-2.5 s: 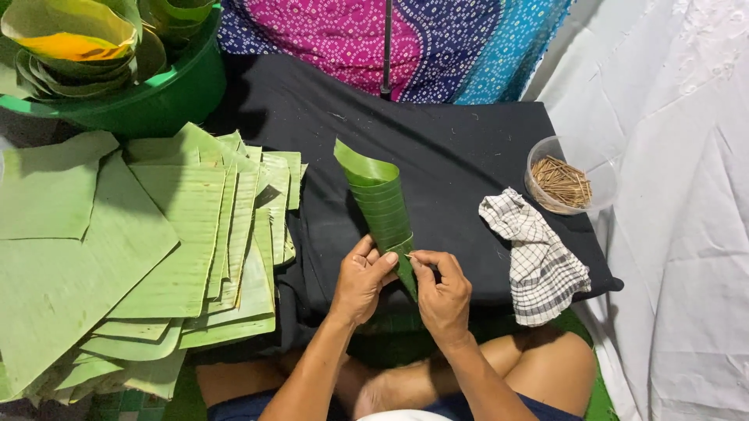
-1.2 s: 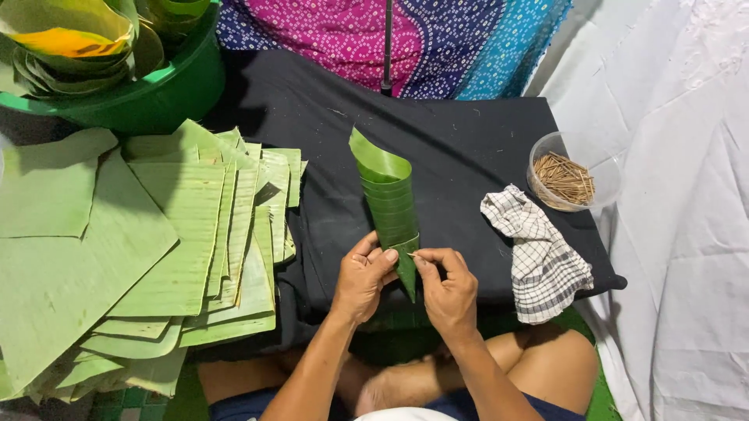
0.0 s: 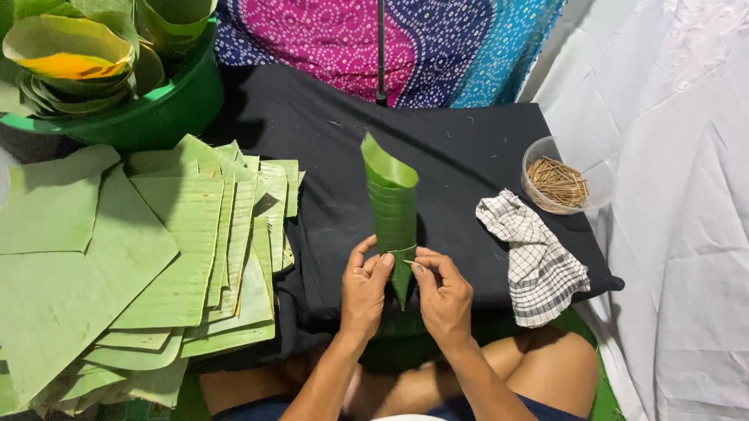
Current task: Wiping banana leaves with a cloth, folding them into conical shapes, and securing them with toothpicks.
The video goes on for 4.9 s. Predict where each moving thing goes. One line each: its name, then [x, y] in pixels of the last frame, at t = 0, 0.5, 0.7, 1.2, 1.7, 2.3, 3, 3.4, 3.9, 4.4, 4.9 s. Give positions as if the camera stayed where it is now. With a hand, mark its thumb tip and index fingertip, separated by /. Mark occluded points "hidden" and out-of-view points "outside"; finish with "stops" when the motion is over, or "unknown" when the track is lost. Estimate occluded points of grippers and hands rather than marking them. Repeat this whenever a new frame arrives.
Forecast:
banana leaf cone: [393, 215] [390, 221] [389, 221] [384, 233] [383, 260] [379, 263] [374, 267] [373, 265] [382, 253] [392, 222] [395, 223]
wooden toothpick: [408, 262] [410, 261] [412, 263] [414, 270] [415, 275] [424, 264] [423, 269] [421, 269] stops
left hand: [388, 261]/[379, 238] [393, 267]/[369, 235] [397, 266]/[365, 232] [402, 265]/[352, 189] [383, 273]/[394, 192] [385, 265]/[378, 209] [375, 259]/[375, 209] [377, 258]/[379, 206] [391, 227]/[372, 173] [400, 281]/[361, 242] [396, 278]/[374, 244]
right hand: [416, 270]/[418, 264] [418, 268]/[420, 262] [421, 261]/[421, 260] [422, 272]/[420, 269] [424, 273]/[418, 273] [431, 263]/[427, 266] [431, 266]/[428, 271] [425, 270]/[426, 274] [424, 270]/[421, 270] [425, 275]/[423, 270] [425, 279]/[422, 274]

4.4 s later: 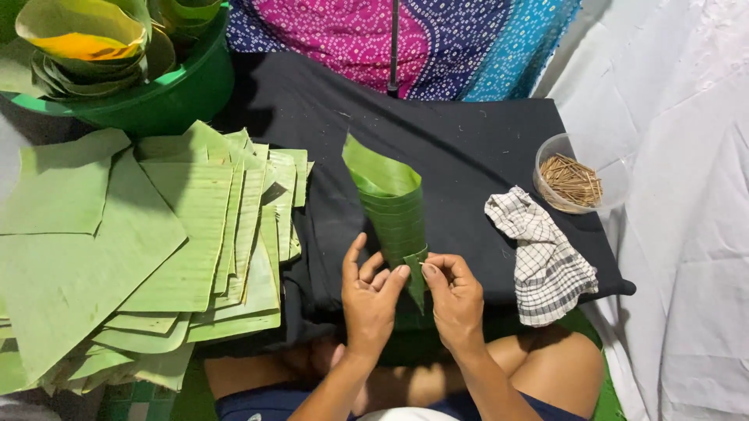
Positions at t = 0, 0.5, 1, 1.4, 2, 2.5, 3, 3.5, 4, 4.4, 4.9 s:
banana leaf cone: [396, 218] [399, 218] [393, 229] [390, 228] [388, 227] [386, 228] [383, 225] [382, 222] [381, 223] [393, 221] [399, 223]
left hand: [403, 277]/[364, 237] [399, 274]/[377, 239] [395, 276]/[375, 237] [393, 276]/[375, 241] [389, 277]/[375, 242] [390, 272]/[382, 243] [392, 270]/[396, 252] [393, 270]/[397, 254] [391, 271]/[396, 261] [394, 269]/[399, 259] [400, 283]/[387, 238]

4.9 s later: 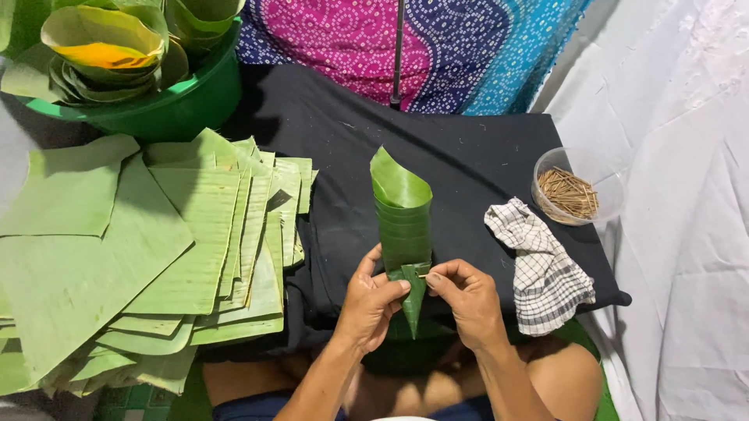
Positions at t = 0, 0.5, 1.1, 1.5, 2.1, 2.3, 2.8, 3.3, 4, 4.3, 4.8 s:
banana leaf cone: [404, 230] [406, 232] [407, 235] [404, 234] [366, 237] [366, 236] [373, 236] [378, 236] [376, 236] [375, 235] [387, 245]
wooden toothpick: [424, 276] [421, 279] [423, 281] [420, 281] [418, 271] [417, 273] [417, 279] [417, 285] [417, 289] stops
left hand: [404, 288]/[391, 245] [403, 290]/[395, 251] [403, 287]/[392, 246] [402, 288]/[392, 249] [388, 261]/[405, 243] [386, 258]/[402, 247] [396, 263]/[405, 252] [405, 275]/[409, 256] [414, 278]/[409, 257] [407, 276]/[409, 258] [407, 285]/[411, 267]
right hand: [432, 281]/[431, 280] [428, 286]/[428, 283] [432, 286]/[431, 282] [427, 285]/[428, 282] [417, 293]/[415, 262] [422, 283]/[416, 269] [415, 289]/[414, 278] [429, 292]/[429, 292] [421, 298]/[422, 295] stops

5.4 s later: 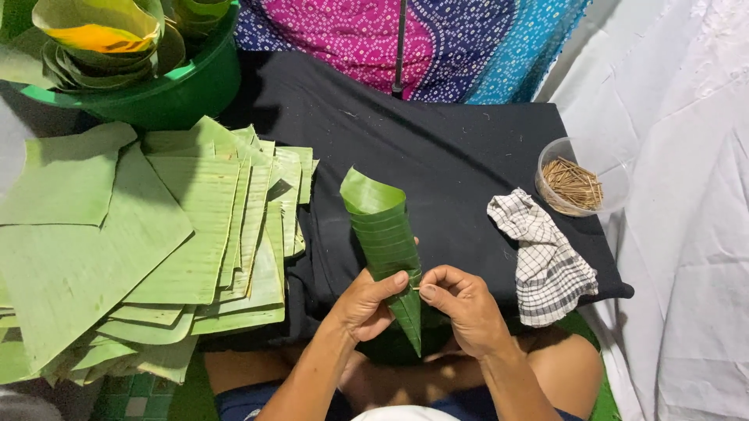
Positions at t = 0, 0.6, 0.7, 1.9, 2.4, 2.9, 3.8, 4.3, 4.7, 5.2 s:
banana leaf cone: [385, 243] [381, 245] [381, 245] [381, 245] [379, 244] [382, 239] [375, 232] [373, 233] [375, 232] [380, 241]
left hand: [405, 280]/[414, 246] [407, 282]/[415, 246] [406, 283]/[414, 246] [407, 284]/[415, 248] [405, 286]/[414, 249] [401, 281]/[407, 267] [406, 289]/[401, 257] [409, 290]/[412, 265] [409, 290]/[411, 267] [403, 290]/[396, 258]

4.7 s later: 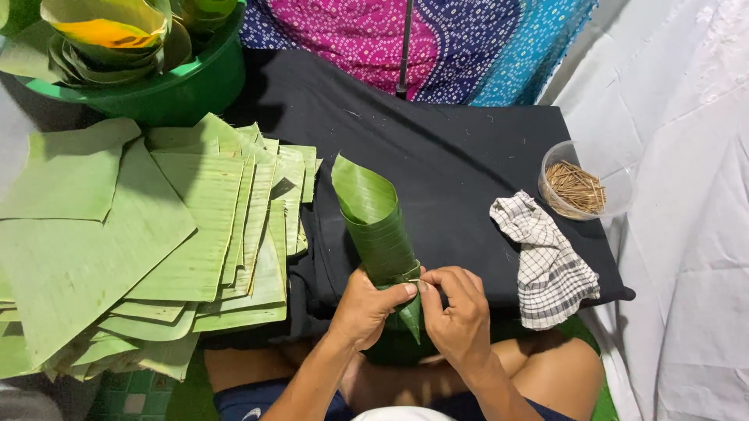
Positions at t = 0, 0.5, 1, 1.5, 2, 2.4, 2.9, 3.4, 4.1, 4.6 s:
banana leaf cone: [378, 233] [383, 241] [382, 242] [383, 238] [382, 232] [382, 229] [362, 239] [370, 236] [368, 238] [380, 332]
left hand: [411, 291]/[414, 268] [406, 291]/[398, 258] [406, 295]/[401, 266] [406, 297]/[404, 270] [395, 281]/[401, 263] [378, 262]/[402, 261] [370, 269]/[384, 226] [380, 257]/[390, 233] [392, 273]/[387, 226] [417, 312]/[407, 259]
right hand: [424, 286]/[423, 284] [430, 284]/[428, 284] [427, 289]/[425, 288] [422, 293]/[421, 291] [426, 288]/[423, 284] [428, 283]/[422, 271] [410, 300]/[409, 262] [393, 307]/[411, 256] [391, 314]/[404, 252] [408, 315]/[404, 278]

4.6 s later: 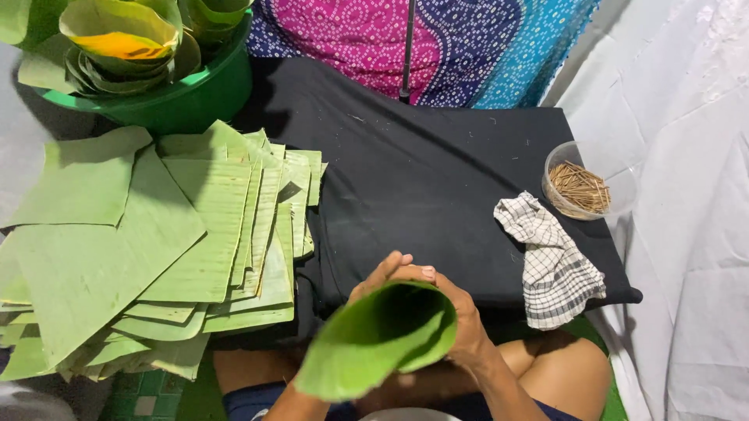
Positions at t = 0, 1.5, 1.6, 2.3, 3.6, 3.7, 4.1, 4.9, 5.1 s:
banana leaf cone: [384, 333] [414, 316] [413, 319] [434, 298] [428, 212] [429, 212] [422, 216] [454, 236] [447, 233]
left hand: [420, 313]/[409, 261] [407, 291]/[394, 239] [408, 297]/[400, 243] [431, 329]/[397, 228] [397, 253]/[395, 226] [396, 249]/[388, 225] [406, 269]/[387, 230] [403, 282]/[367, 239] [396, 281]/[362, 238]
right hand: [411, 317]/[407, 280] [435, 324]/[431, 315] [454, 353]/[434, 321] [452, 269]/[431, 258] [412, 235]/[435, 198] [419, 233]/[434, 201] [417, 257]/[428, 214] [510, 248]/[469, 222] [477, 234]/[450, 226]

